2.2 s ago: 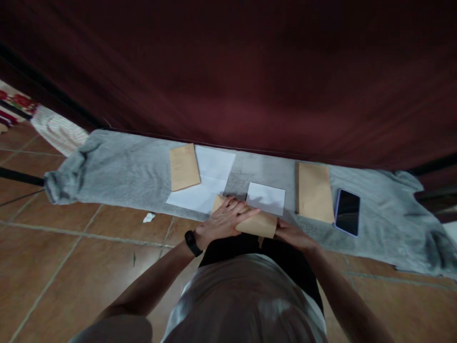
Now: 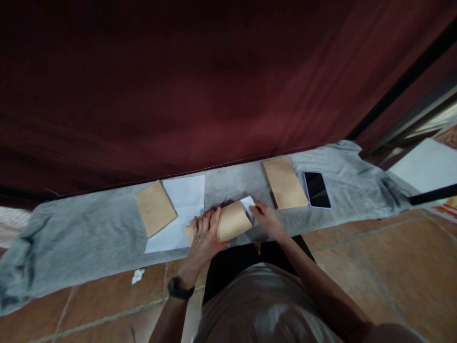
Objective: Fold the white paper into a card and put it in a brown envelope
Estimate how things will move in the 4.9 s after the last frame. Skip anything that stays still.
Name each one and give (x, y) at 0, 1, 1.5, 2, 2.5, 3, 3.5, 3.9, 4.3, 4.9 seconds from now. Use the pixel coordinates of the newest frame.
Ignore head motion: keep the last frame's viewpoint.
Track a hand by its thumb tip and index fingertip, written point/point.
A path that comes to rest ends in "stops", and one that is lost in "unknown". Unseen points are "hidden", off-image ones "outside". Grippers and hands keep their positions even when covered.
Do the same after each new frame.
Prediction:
brown envelope: (220, 224) (226, 217) (235, 201) (237, 195) stops
left hand: (225, 241)/(217, 209) (229, 232)/(228, 204) (231, 221)/(216, 202) (249, 221)/(245, 218) (239, 219)/(234, 214) (233, 224)/(228, 207) (233, 225)/(235, 215) (243, 193)/(240, 181) (244, 187)/(243, 176) (248, 211)/(251, 198)
right hand: (252, 207)/(250, 211) (252, 213)/(252, 204) (257, 209)/(255, 205) (252, 212)/(250, 210) (256, 214)/(256, 212) (252, 220)/(246, 211) stops

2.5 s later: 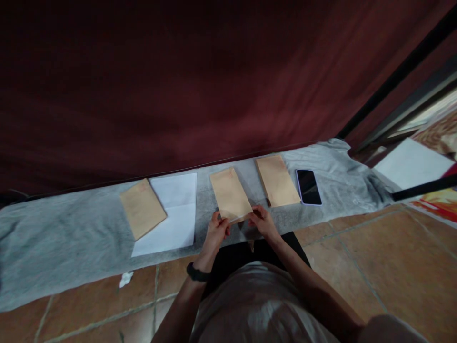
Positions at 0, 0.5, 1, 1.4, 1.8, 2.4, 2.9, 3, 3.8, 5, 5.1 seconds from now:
left hand: (232, 218)/(227, 213) (226, 223)/(220, 206) (226, 224)/(228, 214) (236, 191)/(233, 179) (237, 185)/(237, 174) (241, 210)/(244, 197) (242, 233)/(241, 215) (239, 236)/(240, 219) (235, 235)/(237, 222) stops
right hand: (249, 213)/(250, 211) (245, 218)/(239, 210) (244, 216)/(239, 210) (244, 218)/(239, 211) (243, 218)/(238, 211) (246, 218)/(240, 211) (247, 216)/(241, 211) (245, 219)/(237, 212) (239, 214)/(232, 201) (237, 218)/(231, 202) (239, 222)/(232, 206)

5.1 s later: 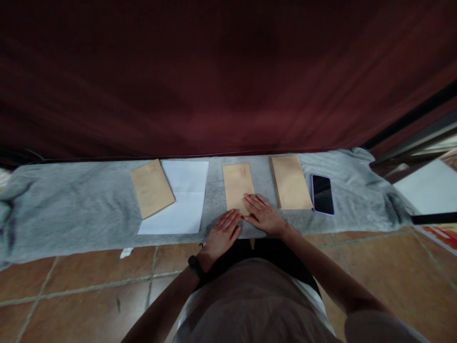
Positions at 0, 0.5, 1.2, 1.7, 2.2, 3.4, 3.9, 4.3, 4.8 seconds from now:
left hand: (239, 229)/(243, 216) (236, 222)/(239, 213) (236, 222)/(239, 210) (232, 222)/(231, 205) (235, 217)/(236, 205) (234, 214)/(236, 213) (232, 215)/(235, 211) (256, 231)/(250, 212) (256, 217)/(251, 200)
right hand: (246, 218)/(242, 201) (249, 217)/(244, 207) (250, 194)/(250, 187) (253, 199)/(253, 200) (254, 199)/(252, 192) (250, 214)/(246, 211) (250, 231)/(247, 215) stops

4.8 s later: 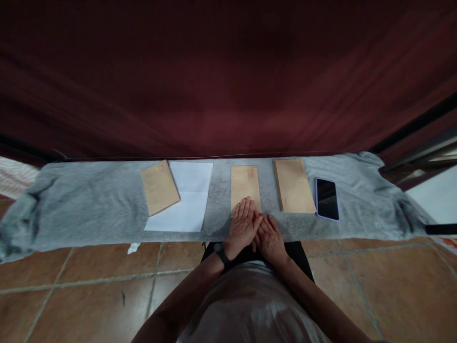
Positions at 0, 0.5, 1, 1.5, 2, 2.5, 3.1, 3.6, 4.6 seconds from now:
brown envelope: (246, 191) (246, 191) (246, 191) (246, 191) (246, 191) (246, 191) (246, 192) (247, 181) (243, 193)
left hand: (257, 218)/(253, 202) (252, 202)/(246, 189) (245, 216)/(243, 200) (254, 234)/(252, 216) (251, 233)/(253, 215) (245, 231)/(248, 213) (235, 219)/(234, 206) (252, 209)/(245, 195) (239, 215)/(241, 202)
right hand: (254, 232)/(250, 218) (254, 231)/(250, 217) (254, 231)/(250, 216) (245, 213)/(242, 200) (249, 218)/(247, 203) (248, 232)/(248, 214) (253, 228)/(254, 213) (256, 214)/(252, 206) (249, 233)/(246, 217)

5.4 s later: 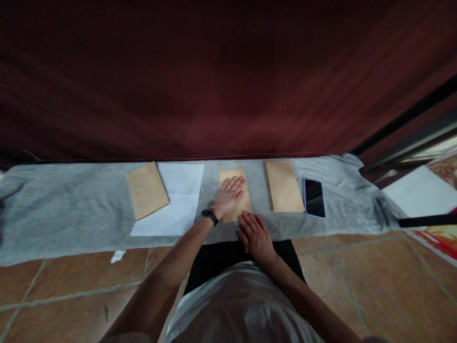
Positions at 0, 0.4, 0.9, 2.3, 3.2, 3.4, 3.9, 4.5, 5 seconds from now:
left hand: (242, 193)/(246, 182) (244, 216)/(250, 204) (243, 242)/(245, 219) (230, 245)/(229, 222) (248, 209)/(247, 195) (248, 199)/(246, 185) (248, 204)/(247, 190) (239, 240)/(240, 219) (232, 241)/(233, 221)
right hand: (241, 233)/(238, 218) (251, 231)/(243, 218) (248, 232)/(245, 216) (238, 234)/(237, 218) (247, 231)/(245, 216) stops

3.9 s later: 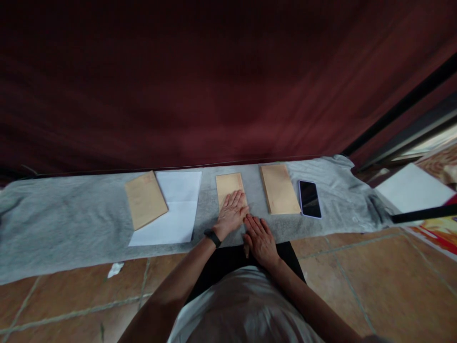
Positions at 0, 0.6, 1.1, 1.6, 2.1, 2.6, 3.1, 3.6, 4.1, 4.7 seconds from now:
brown envelope: (232, 198) (232, 198) (232, 198) (232, 198) (232, 198) (232, 198) (232, 198) (232, 198) (232, 198) (228, 186)
left hand: (246, 209)/(244, 195) (238, 244)/(239, 224) (232, 246)/(232, 226) (230, 247)/(229, 227) (228, 247)/(227, 227) (242, 228)/(240, 211) (245, 197)/(241, 185) (246, 211)/(245, 197) (238, 242)/(237, 222) (233, 214)/(234, 211)
right hand: (246, 235)/(244, 219) (243, 235)/(241, 220) (244, 236)/(242, 221) (236, 241)/(235, 224) (246, 238)/(244, 222) (248, 237)/(246, 222) (248, 236)/(245, 221) (248, 236)/(246, 221) (250, 233)/(249, 218) (248, 222)/(244, 207)

